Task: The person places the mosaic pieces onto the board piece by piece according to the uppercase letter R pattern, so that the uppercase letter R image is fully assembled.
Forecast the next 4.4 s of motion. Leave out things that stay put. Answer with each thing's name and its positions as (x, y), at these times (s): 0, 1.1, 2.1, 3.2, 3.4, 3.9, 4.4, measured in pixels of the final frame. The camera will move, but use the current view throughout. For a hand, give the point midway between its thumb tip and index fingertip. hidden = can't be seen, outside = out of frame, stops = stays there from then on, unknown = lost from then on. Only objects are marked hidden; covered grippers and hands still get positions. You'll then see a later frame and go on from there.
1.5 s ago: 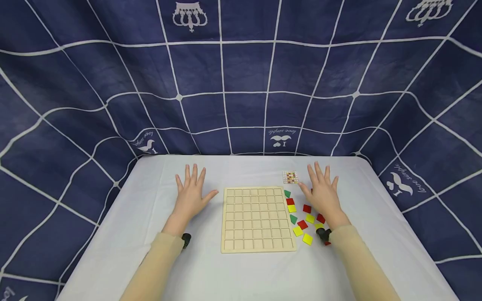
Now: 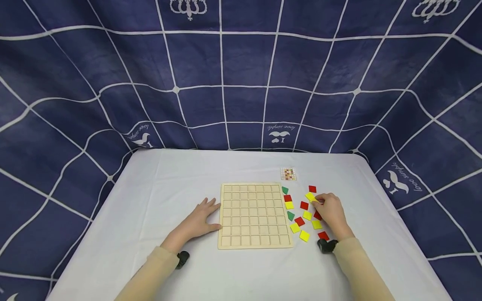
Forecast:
yellow square tile: (316, 201) (314, 200) (246, 195) stops
right hand: (314, 204) (313, 205) (243, 194) (254, 188) (271, 186) (286, 197) (286, 200)

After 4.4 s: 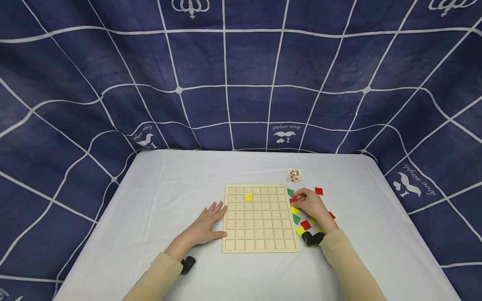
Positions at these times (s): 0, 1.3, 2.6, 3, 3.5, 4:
red square tile: (294, 200) (257, 197) stops
right hand: (292, 203) (253, 197) (281, 185) (312, 193) (316, 202) (315, 203)

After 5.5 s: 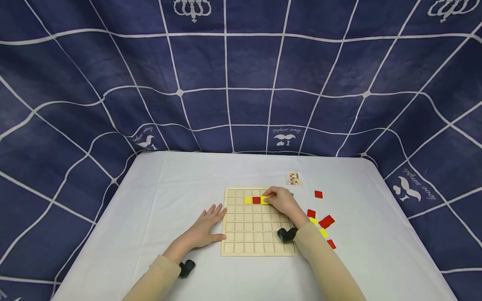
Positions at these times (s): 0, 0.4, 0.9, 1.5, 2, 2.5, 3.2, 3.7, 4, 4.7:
green cut-corner tile: (290, 195) (290, 195) (290, 195) (290, 195) (290, 194) (290, 195) (284, 191) (274, 199) stops
right hand: (261, 200) (262, 200) (269, 194) (291, 193) (289, 196) (289, 198) (281, 191) (273, 198) stops

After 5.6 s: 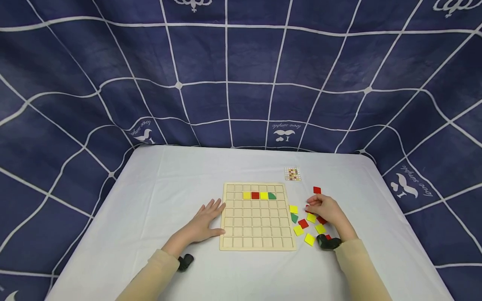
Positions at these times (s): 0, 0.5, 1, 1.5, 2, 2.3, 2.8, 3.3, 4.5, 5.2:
red square tile: (310, 207) (310, 207) (307, 200) (279, 201) (274, 203) stops
right hand: (306, 208) (306, 212) (301, 204) (276, 200) (271, 203) (272, 204) (273, 203) (290, 210) (293, 222) (294, 224)

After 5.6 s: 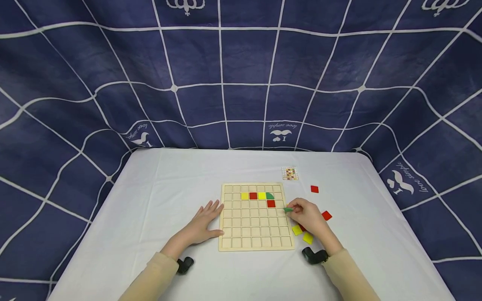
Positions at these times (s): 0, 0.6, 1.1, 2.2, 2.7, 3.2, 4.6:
green cut-corner tile: (288, 209) (275, 207) (272, 211) stops
yellow square tile: (291, 208) (291, 208) (291, 208) (291, 208) (291, 208) (292, 207) (264, 209)
right hand: (287, 215) (274, 209) (270, 213) (282, 204) (292, 206) (289, 210) (263, 210)

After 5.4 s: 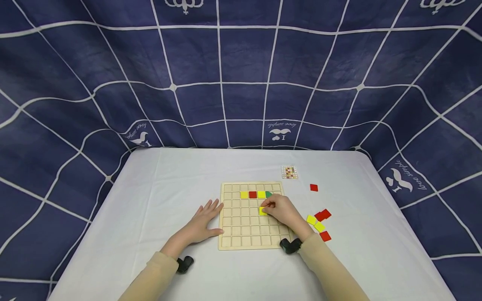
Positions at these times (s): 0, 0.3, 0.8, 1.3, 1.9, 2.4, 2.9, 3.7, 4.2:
red square tile: (314, 187) (314, 187) (314, 187) (314, 187) (314, 187) (314, 190) (291, 193) (255, 207) (254, 211)
right hand: (259, 212) (259, 212) (272, 200) (307, 187) (313, 188) (311, 194) (288, 193) (251, 207) (249, 212)

